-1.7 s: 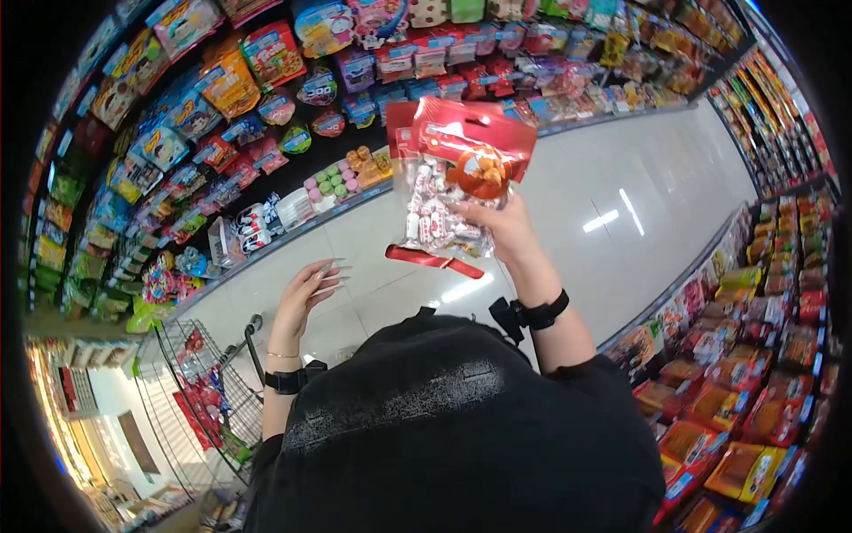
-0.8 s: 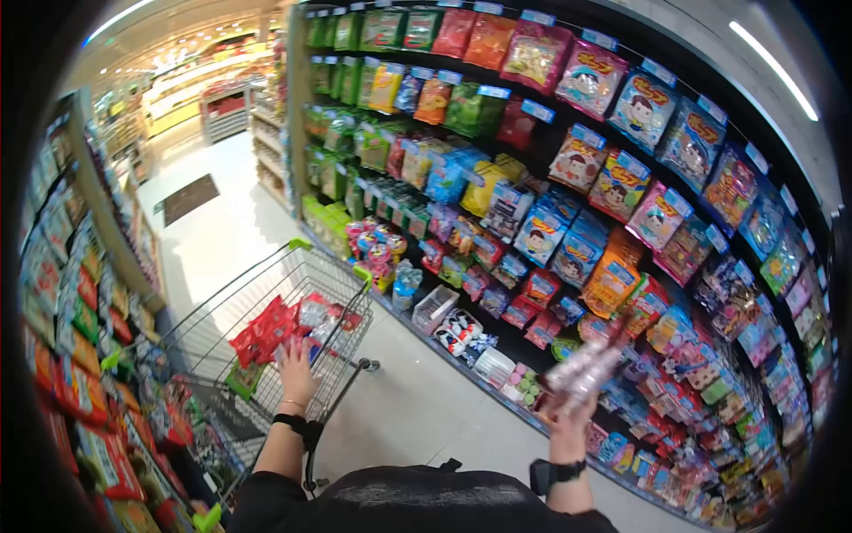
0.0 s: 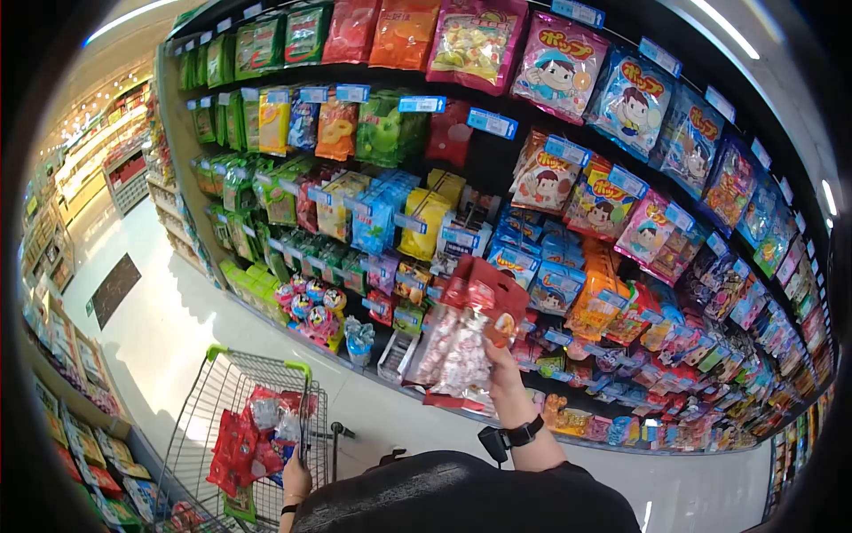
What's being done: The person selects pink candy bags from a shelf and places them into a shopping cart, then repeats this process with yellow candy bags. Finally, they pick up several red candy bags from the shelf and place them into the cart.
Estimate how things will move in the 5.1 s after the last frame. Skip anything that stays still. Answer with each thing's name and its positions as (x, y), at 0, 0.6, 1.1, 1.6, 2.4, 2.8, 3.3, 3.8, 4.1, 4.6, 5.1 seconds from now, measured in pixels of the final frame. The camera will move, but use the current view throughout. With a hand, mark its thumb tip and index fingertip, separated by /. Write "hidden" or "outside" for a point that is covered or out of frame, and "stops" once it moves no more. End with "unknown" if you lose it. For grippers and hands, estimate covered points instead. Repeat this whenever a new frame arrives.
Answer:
wire shopping cart with green corners: (246, 440) (210, 402) (185, 372) (180, 363) (186, 344) stops
red and clear bag of white candies: (477, 336) (413, 248) (417, 256) (416, 273) (371, 252) (437, 224) (464, 196) (444, 170) (461, 168) (484, 173) (486, 176)
red and clear bag of white candies: (439, 333) (384, 251) (390, 255) (397, 272) (346, 250) (403, 219) (433, 197) (422, 181) stops
left hand: (304, 463)/(298, 449) (241, 387)/(238, 389) (215, 357)/(213, 353) (208, 350)/(202, 346) (350, 275)/(366, 259) (416, 248)/(423, 239) (447, 221)/(445, 218) (420, 176)/(421, 194) (412, 170)/(410, 191) stops
right hand: (484, 342)/(479, 325) (419, 261)/(421, 250) (423, 272)/(434, 260) (421, 292)/(444, 281) (374, 261)/(391, 249) (445, 230)/(465, 222) (476, 200)/(485, 189) (465, 170)/(469, 166) (493, 159)/(500, 158) (522, 163)/(524, 160) (524, 161)/(523, 156)

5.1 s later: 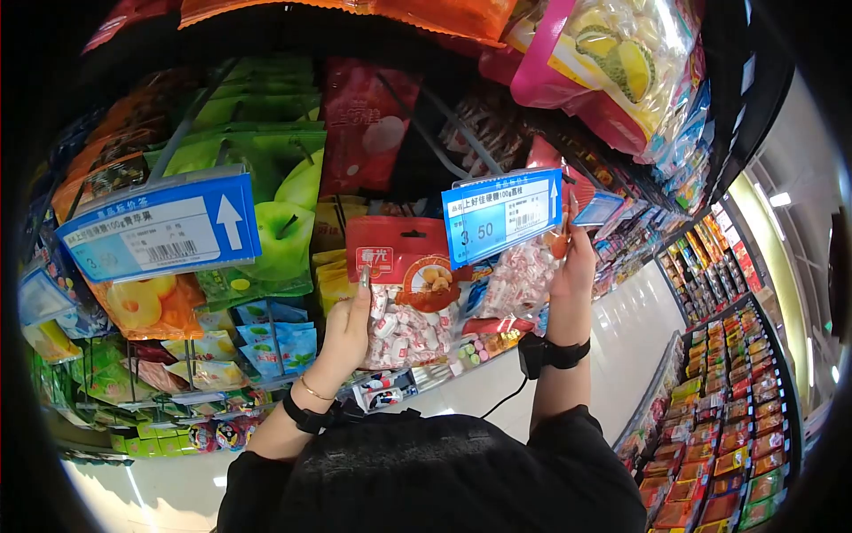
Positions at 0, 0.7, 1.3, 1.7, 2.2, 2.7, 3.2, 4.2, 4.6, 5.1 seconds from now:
red and clear bag of white candies: (527, 260) (462, 178) (508, 179) hidden hidden hidden hidden hidden hidden hidden
red and clear bag of white candies: (405, 293) (377, 310) (456, 301) (472, 246) (470, 233) (458, 224) (456, 213) (471, 172) stops
left hand: (363, 288)/(366, 324) (349, 326)/(350, 355) (452, 307)/(444, 339) (468, 243)/(455, 281) (510, 227)/(498, 224) (523, 218)/(503, 203) (501, 213)/(478, 195) (396, 248)/(388, 237) outside outside
right hand: (573, 219)/(564, 205) (495, 135)/(510, 123) (518, 283)/(502, 266) (578, 230)/(561, 216) (580, 202)/(560, 196) (560, 189)/(537, 183) (558, 230)/(535, 225) (537, 381)/(524, 374) (416, 511)/(395, 510) unknown

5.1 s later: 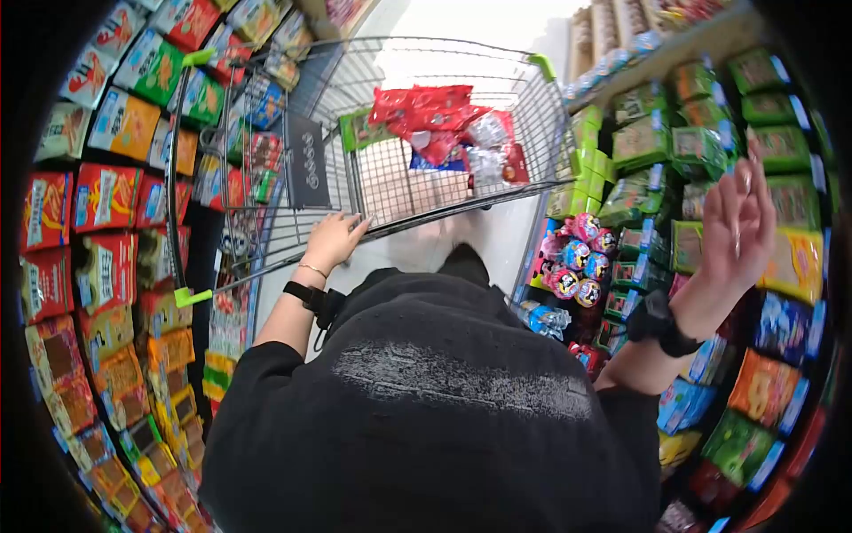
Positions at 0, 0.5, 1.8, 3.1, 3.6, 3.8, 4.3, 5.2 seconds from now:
wire shopping cart with green corners: (379, 153) (395, 125) (406, 133) (659, 308) stops
red and clear bag of white candies: (495, 165) (495, 165) (492, 171) (590, 301) (546, 444) (550, 461) (646, 521) outside
red and clear bag of white candies: (489, 129) (489, 129) hidden (587, 217) (486, 352) (494, 346) (555, 323) (594, 329)
left hand: (368, 230)/(356, 219) (359, 214)/(349, 208) (355, 213)/(351, 210) (580, 354)/(612, 329) (540, 455)/(544, 445) (551, 464)/(552, 455) (600, 428)/(610, 419) (657, 404)/(665, 399)
right hand: (758, 190)/(741, 136) (482, 63)/(474, 61) (466, 169)/(467, 170) (610, 411)/(644, 413) (545, 464)/(571, 451) (545, 489)/(560, 468) outside/(653, 530) outside

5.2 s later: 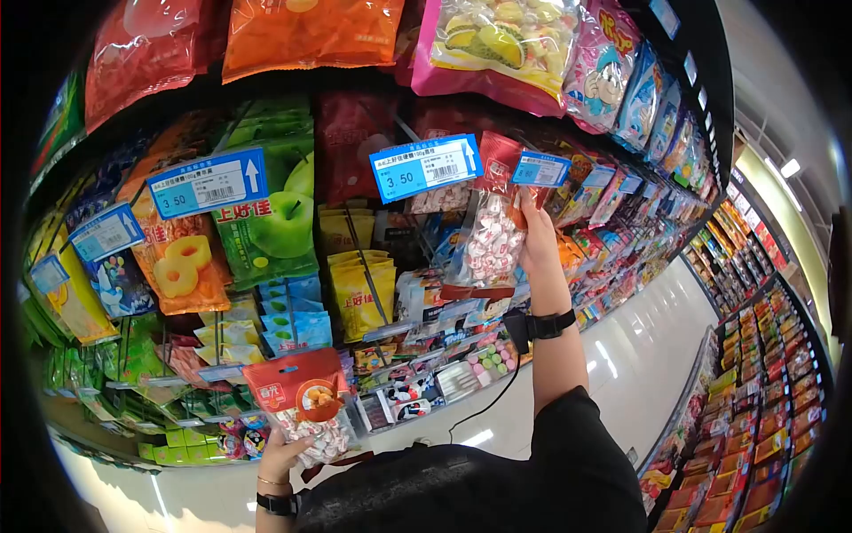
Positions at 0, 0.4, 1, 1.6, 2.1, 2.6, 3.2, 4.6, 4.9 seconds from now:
red and clear bag of white candies: (495, 220) (486, 222) (491, 229) (456, 198) (478, 164) (478, 164) hidden hidden hidden
red and clear bag of white candies: (305, 406) (325, 388) (307, 422) (309, 445) (398, 401) (577, 259) (604, 221) outside outside
left hand: (312, 442)/(300, 407) (325, 432)/(309, 399) (316, 460)/(293, 429) (307, 469)/(286, 434) (357, 432)/(344, 394) (453, 354)/(437, 315) (432, 397)/(424, 359) outside outside
right hand: (525, 196)/(512, 192) (518, 196)/(507, 191) (522, 191)/(509, 183) (481, 160)/(479, 156) (440, 330)/(430, 290) (526, 206)/(513, 195) (536, 166)/(528, 155) outside outside

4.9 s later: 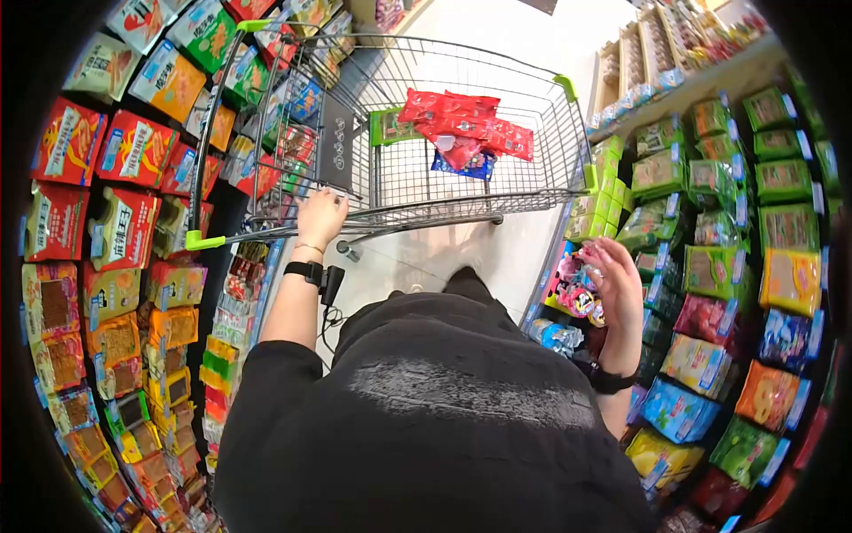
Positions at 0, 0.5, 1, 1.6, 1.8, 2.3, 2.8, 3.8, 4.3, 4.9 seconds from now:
wire shopping cart with green corners: (397, 144) (399, 128) (423, 121) (426, 124) (419, 129) (400, 144) (495, 136) stops
red lychee candy bag: (459, 127) (459, 127) (461, 133) (455, 118) (450, 126) (469, 124) (453, 83) (485, 493) (497, 522) (497, 507)
bunch of red lychee candy bags: (506, 137) (506, 137) (506, 137) (506, 137) (503, 129) (522, 112) (551, 40) (569, 413) (559, 460) (540, 466)
left hand: (349, 203)/(339, 200) (342, 201)/(342, 195) (350, 194)/(353, 192) (359, 192)/(362, 192) (356, 194)/(359, 193) (347, 199)/(349, 200) (355, 186)/(351, 162) (534, 429)/(537, 429) (535, 479)/(532, 482) (538, 486)/(536, 486)
right hand: (608, 256)/(603, 240) (500, 102)/(498, 104) (491, 136)/(482, 152) (481, 108)/(476, 117) (477, 122)/(480, 127) (487, 114)/(493, 119) (497, 60)/(506, 46) (571, 478)/(582, 470) outside/(570, 523) (504, 524)/(513, 520)

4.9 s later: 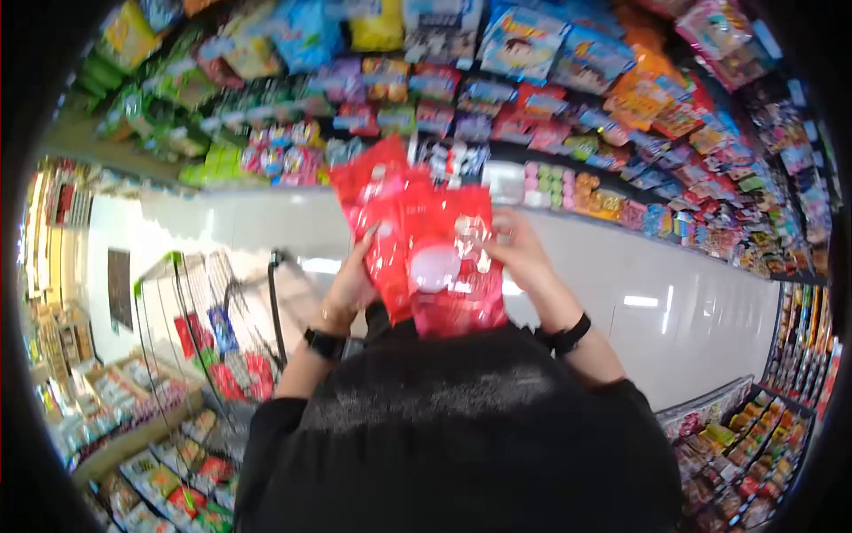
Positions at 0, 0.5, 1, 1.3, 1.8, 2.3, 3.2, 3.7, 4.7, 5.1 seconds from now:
red lychee candy bag: (453, 260) (456, 277) (471, 143) (306, 199) (288, 175) (306, 110) outside outside outside hidden
bunch of red lychee candy bags: (379, 213) (389, 233) (248, 263) (165, 236) (140, 201) (177, 25) (143, 14) (123, 34) (126, 40) (130, 39)
left hand: (369, 234)/(390, 221) (369, 219)/(394, 211) (313, 214)/(341, 204) (244, 204)/(273, 187) (244, 207)/(254, 183) (261, 124)/(277, 99) (202, 78)/(210, 64) (182, 84)/(191, 72) (177, 92)/(186, 82) (180, 93)/(189, 80)
right hand: (476, 245)/(484, 218) (498, 252)/(494, 233) (505, 233)/(508, 199) (342, 248)/(355, 220) (324, 205)/(353, 162) (303, 70)/(320, 45) outside unknown

